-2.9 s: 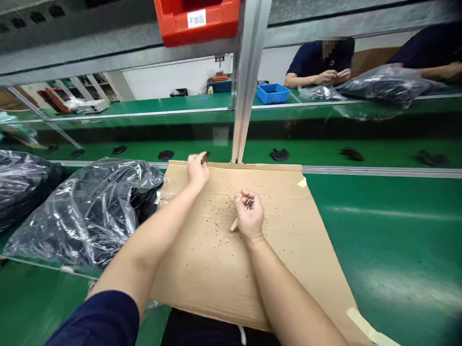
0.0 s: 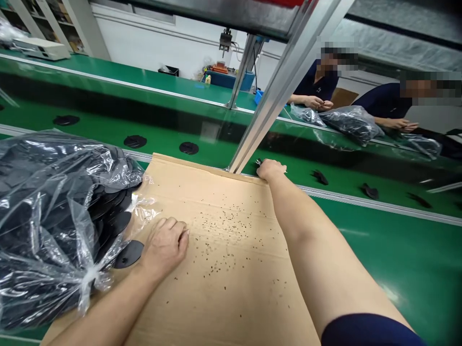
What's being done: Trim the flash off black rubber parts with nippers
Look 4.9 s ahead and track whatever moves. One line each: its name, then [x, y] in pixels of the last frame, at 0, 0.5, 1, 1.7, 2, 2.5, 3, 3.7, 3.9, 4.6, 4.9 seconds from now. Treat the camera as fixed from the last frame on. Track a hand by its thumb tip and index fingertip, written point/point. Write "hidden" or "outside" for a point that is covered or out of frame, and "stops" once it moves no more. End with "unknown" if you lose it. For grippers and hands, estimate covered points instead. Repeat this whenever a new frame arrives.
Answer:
nippers with cream handles: [261, 164] [262, 187] [234, 253] [230, 233] [220, 231] [217, 229] [221, 226] [213, 236] [209, 238] [206, 241] [207, 241]
stack of black rubber parts: [258, 168] [255, 184] [218, 261] [196, 225] [196, 226] [198, 228] [199, 224] [197, 230] [197, 233] [202, 241] [204, 244]
left hand: [185, 231]/[184, 232] [188, 229]/[186, 227] [212, 237]/[215, 232] [199, 214]/[193, 206] [200, 217]/[193, 204] [202, 217]/[196, 206] [201, 214]/[194, 205] [198, 209]/[195, 205] [200, 211]/[199, 206] [204, 217]/[199, 218] [208, 219]/[201, 220]
right hand: [260, 170]/[262, 167] [258, 187]/[256, 185] [216, 256]/[213, 241] [217, 230]/[223, 213] [215, 231]/[219, 210] [216, 232]/[216, 214] [221, 233]/[217, 213] [206, 240]/[207, 221] [204, 244]/[203, 225] [203, 247]/[201, 234] [209, 247]/[203, 237]

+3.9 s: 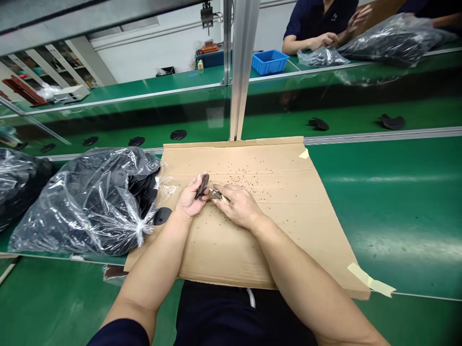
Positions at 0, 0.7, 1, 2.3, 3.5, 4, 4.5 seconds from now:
nippers with cream handles: [219, 195] [217, 198] [218, 199] [191, 210] [235, 188] [233, 183] [230, 185]
stack of black rubber parts: [202, 186] [205, 191] [206, 192] [182, 169] [207, 179] [210, 182] [211, 184]
left hand: [205, 175]/[205, 173] [209, 178]/[207, 182] [212, 179]/[209, 183] [170, 166]/[170, 166] [213, 181]/[207, 173] [216, 183]/[212, 175] [215, 185]/[212, 178]
right hand: [215, 200]/[212, 187] [215, 203]/[212, 194] [220, 203]/[215, 197] [197, 210]/[191, 211] [224, 179]/[225, 179] [221, 183]/[223, 183] [216, 185]/[223, 189]

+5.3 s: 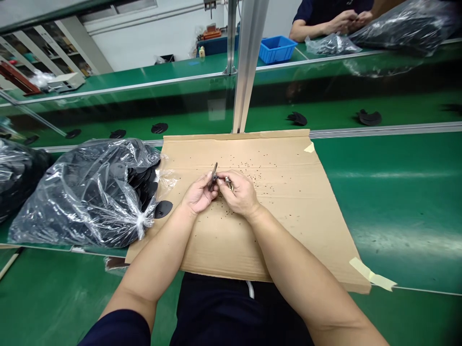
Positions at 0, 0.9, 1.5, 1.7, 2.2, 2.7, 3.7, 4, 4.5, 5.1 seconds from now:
nippers with cream handles: [229, 183] [238, 188] [238, 185] [246, 180] [246, 180] [242, 178] [282, 120] [278, 119] [304, 97] [235, 178]
stack of black rubber parts: [213, 177] [209, 179] [216, 174] [196, 154] [195, 125] stops
stack of black rubber parts: [297, 118] [297, 118] [297, 118] [297, 118] [297, 118] [297, 118] [274, 118] [274, 122] [294, 102] [219, 183]
left hand: [213, 173]/[215, 175] [215, 185]/[201, 180] [216, 179]/[207, 174] [201, 150]/[196, 143] [207, 165]/[202, 154] [160, 217]/[168, 206] [197, 189]/[199, 186] [199, 188]/[199, 186] [198, 189]/[199, 186] [220, 179]/[223, 178]
right hand: [220, 181]/[215, 177] [226, 175]/[225, 174] [231, 171]/[230, 170] [241, 164]/[239, 165] [241, 167]/[244, 162] [238, 164]/[241, 164] [276, 128]/[281, 119] [276, 129]/[283, 122] [287, 111]/[295, 102] [224, 184]/[226, 168]

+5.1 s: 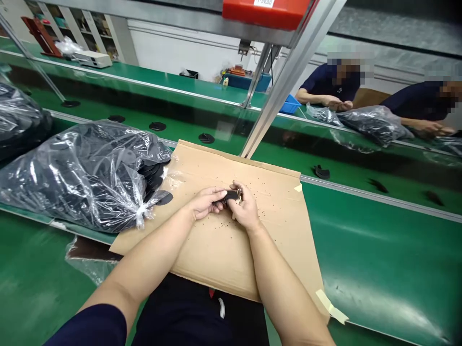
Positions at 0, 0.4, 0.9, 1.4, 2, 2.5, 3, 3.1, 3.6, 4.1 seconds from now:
nippers with cream handles: [238, 195] [239, 198] [233, 198] [233, 198] [231, 199] [232, 200] [224, 203] stops
stack of black rubber parts: [228, 196] [213, 183] [217, 187] [216, 186] [217, 185] [220, 183] [217, 193] stops
left hand: [227, 193]/[227, 192] [217, 183]/[216, 181] [218, 186]/[219, 185] [220, 186]/[218, 184] [219, 185]/[218, 184] [219, 181]/[216, 175] [219, 187]/[221, 183] stops
right hand: [228, 198]/[232, 185] [229, 197]/[234, 183] [232, 200]/[232, 188] [235, 202]/[233, 188] [234, 203]/[232, 189] [230, 202]/[231, 186] [224, 207]/[221, 194] [224, 208]/[221, 195] stops

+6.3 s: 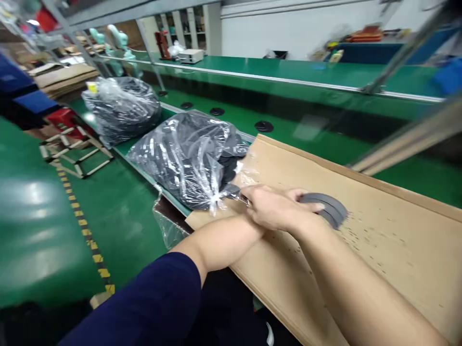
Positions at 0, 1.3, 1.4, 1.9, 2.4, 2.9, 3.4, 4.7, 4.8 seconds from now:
nippers with cream handles: [244, 198] [360, 239] [351, 239] [362, 230] [354, 237] [355, 235] [351, 237] [349, 246] [349, 245]
stack of black rubber parts: hidden [323, 206] [318, 203] [325, 211] [327, 213] [326, 212] [324, 212] [318, 216] [318, 215]
right hand: [255, 206]/[246, 200] [342, 213]/[327, 208] [343, 217]/[339, 216] [341, 220]/[338, 220] [340, 219]/[338, 231] [341, 217]/[338, 229] [336, 223]/[329, 217] [340, 223]/[337, 217] [339, 223]/[335, 217]

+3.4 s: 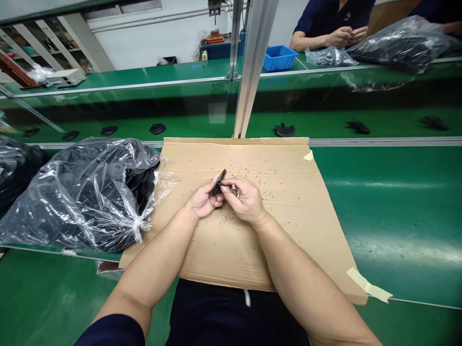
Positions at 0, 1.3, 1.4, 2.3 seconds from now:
nippers with cream handles: [235, 191] [242, 197] [242, 196] [251, 189]
stack of black rubber parts: [218, 183] [217, 187] [217, 187] [189, 129]
left hand: [220, 176]/[223, 184] [224, 193]/[209, 187] [224, 193]/[210, 187] [191, 137]/[188, 127]
right hand: [224, 187]/[220, 185] [231, 184]/[229, 181] [230, 185]/[229, 181] [245, 172]/[239, 171]

